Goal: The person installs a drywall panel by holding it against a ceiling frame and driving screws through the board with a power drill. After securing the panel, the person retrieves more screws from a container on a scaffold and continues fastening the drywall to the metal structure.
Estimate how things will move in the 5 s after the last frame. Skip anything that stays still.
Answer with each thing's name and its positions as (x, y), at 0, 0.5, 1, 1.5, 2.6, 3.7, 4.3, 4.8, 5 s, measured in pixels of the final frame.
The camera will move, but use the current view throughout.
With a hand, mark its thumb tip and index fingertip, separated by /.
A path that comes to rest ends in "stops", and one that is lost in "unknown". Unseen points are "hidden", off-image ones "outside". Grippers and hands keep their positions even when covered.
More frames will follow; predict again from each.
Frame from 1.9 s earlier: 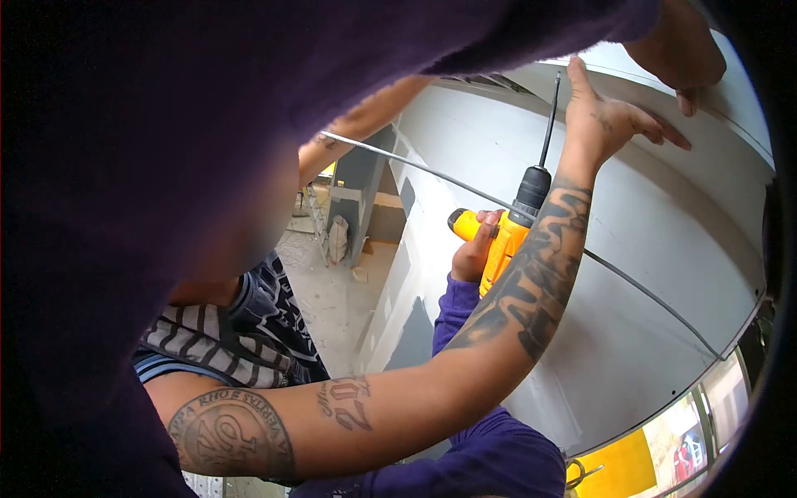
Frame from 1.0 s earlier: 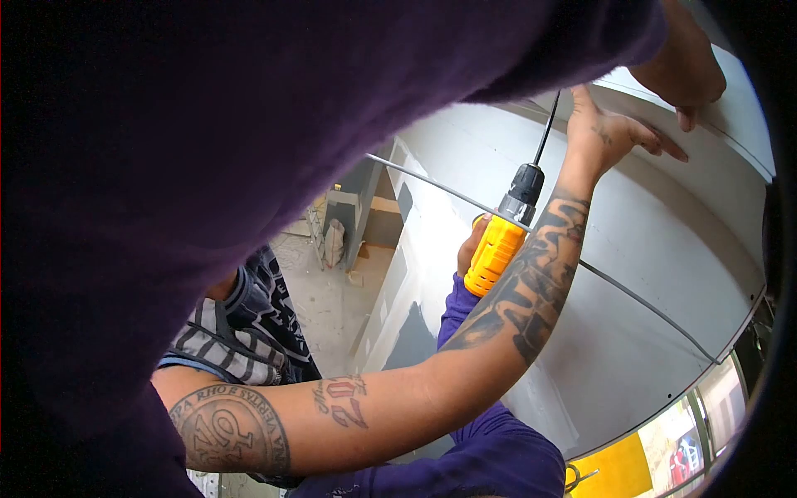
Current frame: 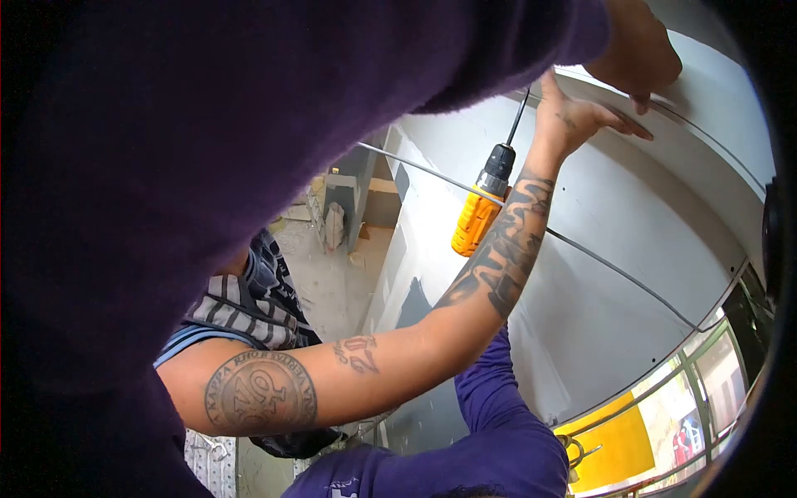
orange cordless drill: (484, 202) (473, 344) (468, 487) outside hidden outside hidden hidden hidden
left hand: (638, 100)/(623, 69) (270, 210)/(286, 117) (343, 486)/(355, 483) outside outside outside (666, 429)/(657, 423) (740, 251)/(738, 244) (740, 263)/(743, 261)
right hand: (546, 63)/(635, 127) (469, 314)/(487, 301) (460, 487)/(479, 475) outside outside outside unknown

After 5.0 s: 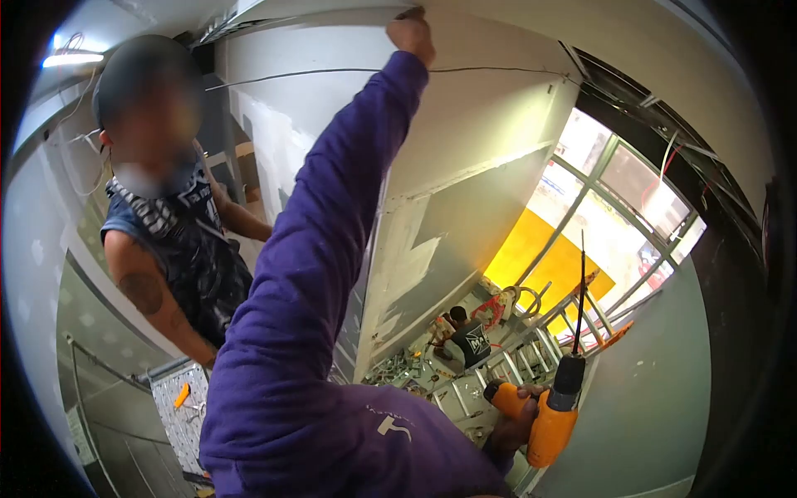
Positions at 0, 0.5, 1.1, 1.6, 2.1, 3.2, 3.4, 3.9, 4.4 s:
orange cordless drill: (554, 411) (558, 402) (543, 383) (542, 375) (546, 373) (499, 343) (470, 313) (446, 259) (490, 298)
black drywall screw: (583, 237) (579, 238) (527, 230) (516, 227) (520, 223) (416, 210) (358, 200) hidden hidden
left hand: (418, 14)/(422, 11) (389, 14)/(397, 17) (403, 369)/(402, 375) (437, 350)/(438, 352) (425, 304)/(430, 307) (378, 247)/(389, 249) (355, 263)/(367, 263) (331, 319)/(335, 324) (343, 291)/(341, 298)
right hand: (534, 400)/(545, 392) (535, 392)/(552, 384) (515, 380)/(534, 366) (518, 371)/(529, 362) (521, 369)/(530, 361) (474, 353)/(484, 330) (447, 331)/(450, 309) (428, 281)/(423, 261) (467, 300)/(479, 276)

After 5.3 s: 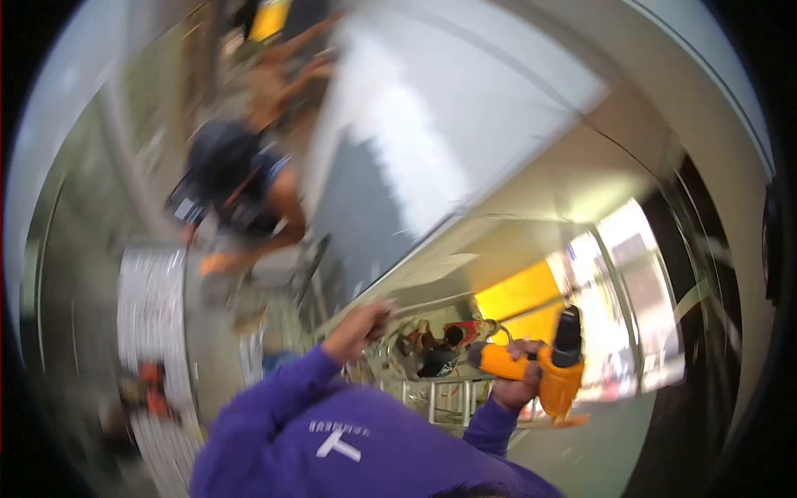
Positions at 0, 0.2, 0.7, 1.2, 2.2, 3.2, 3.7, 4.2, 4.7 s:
orange cordless drill: (557, 365) (569, 372) (560, 326) (535, 220) (505, 195) (423, 218) (419, 349) (518, 398) (526, 399)
black drywall screw: hidden (568, 191) (594, 147) (618, 87) (628, 68) (636, 79) (733, 233) (731, 230) (746, 224)
left hand: (389, 307)/(384, 317) (406, 282)/(408, 289) (452, 119)/(456, 121) (531, 42)/(533, 40) outside outside (663, 33)/(690, 13) unknown
right hand: (531, 367)/(546, 341) (543, 371)/(558, 350) (531, 311)/(556, 300) (508, 201)/(538, 203) (504, 167)/(517, 161) (442, 189)/(466, 196) (459, 305)/(473, 315) (533, 362)/(547, 364) (544, 376)/(572, 377)

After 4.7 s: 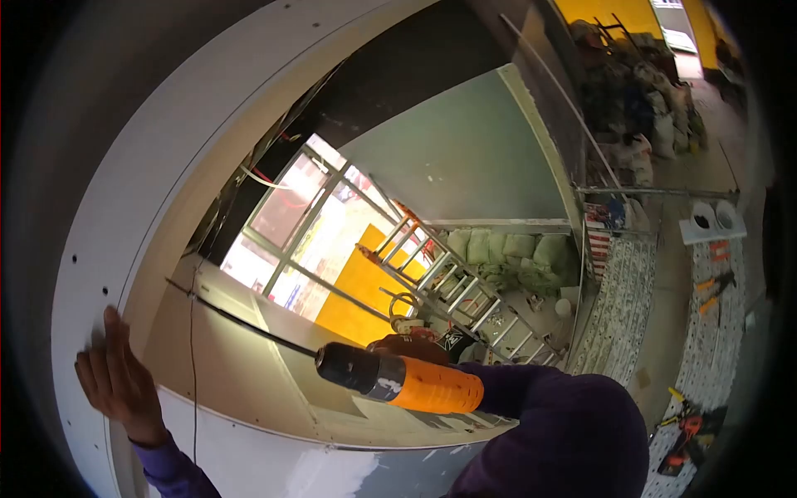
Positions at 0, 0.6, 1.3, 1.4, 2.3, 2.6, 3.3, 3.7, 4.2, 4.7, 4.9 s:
orange cordless drill: (398, 380) (429, 360) (427, 336) (409, 345) (374, 374) (375, 375) (358, 376) (348, 374) (320, 390) stops
black drywall screw: (176, 285) (201, 247) (219, 262) (205, 278) (172, 278) (170, 274) (169, 271) (169, 268) (142, 305) (149, 296) (149, 287)
left hand: (118, 328)/(106, 309) (119, 330)/(105, 309) (127, 341)/(114, 331) (128, 340)/(113, 329) stops
right hand: (376, 381)/(362, 364) (407, 365)/(398, 341) (406, 351)/(402, 333) (389, 361)/(385, 341) (350, 381)/(346, 364) (349, 383)/(347, 366) (333, 385)/(330, 369) (320, 385)/(317, 370) (299, 395)/(292, 379) (299, 385)/(299, 381) (299, 373)/(294, 373)

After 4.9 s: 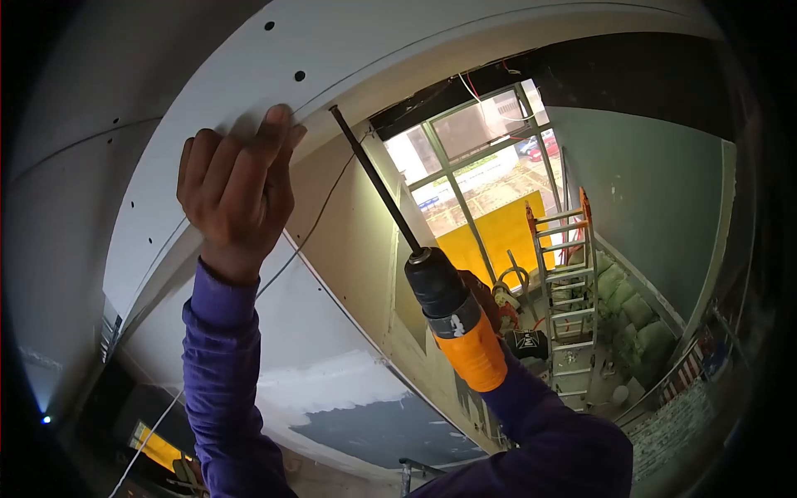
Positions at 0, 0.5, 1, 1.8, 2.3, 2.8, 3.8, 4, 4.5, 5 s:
orange cordless drill: (456, 319) (445, 322) (452, 330) (332, 409) (356, 412) (369, 399) (396, 358) (395, 356) (391, 355) (334, 360)
black drywall screw: hidden hidden hidden (196, 288) (195, 274) (194, 260) (248, 188) (249, 186) (244, 183) (200, 219)
left hand: (288, 126)/(284, 114) (294, 129)/(285, 110) (272, 148)/(258, 134) (161, 292)/(180, 285) (177, 291)/(194, 298) (178, 282)/(203, 292) (158, 271)/(142, 268) (156, 264)/(146, 261) stops
right hand: (443, 290)/(435, 286) (431, 300)/(438, 290) (454, 310)/(454, 300) (316, 401)/(325, 382) (337, 402)/(348, 396) (373, 372)/(360, 370) (375, 348)/(379, 341) (376, 348)/(382, 341) (370, 346)/(377, 337) (316, 344)/(323, 329)

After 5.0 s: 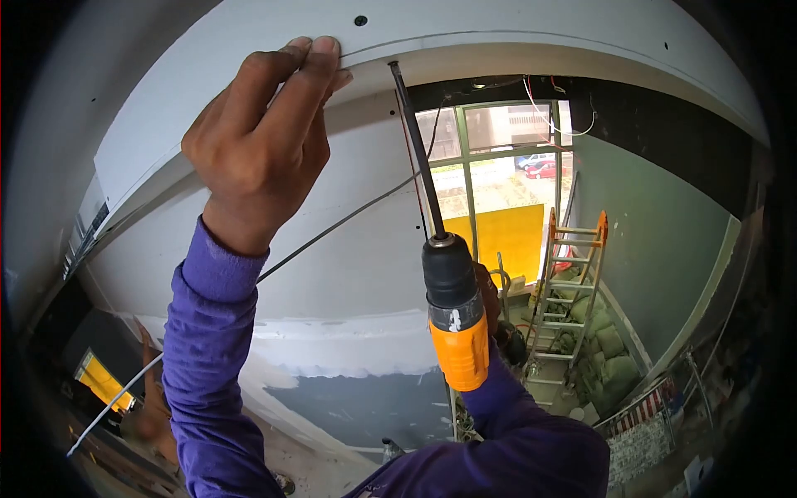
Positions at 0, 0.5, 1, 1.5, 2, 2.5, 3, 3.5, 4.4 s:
orange cordless drill: (456, 312) (442, 310) (419, 379) (368, 413) (394, 426) (399, 421) (354, 381) (316, 351) (299, 332)
black drywall screw: hidden hidden (226, 235) hidden hidden hidden (235, 173) (208, 158) (201, 144)
left hand: (317, 68)/(332, 50) (336, 73)/(332, 49) (221, 245)/(230, 204) (163, 244)/(171, 225) (217, 244)/(211, 211) (224, 230)/(253, 229) (132, 231)/(114, 213) (158, 172)/(155, 163) (158, 168)/(155, 166)
right hand: (433, 290)/(449, 272) (434, 286)/(459, 274) (408, 356)/(418, 343) (370, 389)/(366, 378) (405, 404)/(402, 393) (390, 403)/(396, 389) (339, 367)/(354, 347) (306, 340)/(323, 322) (287, 323)/(302, 302)

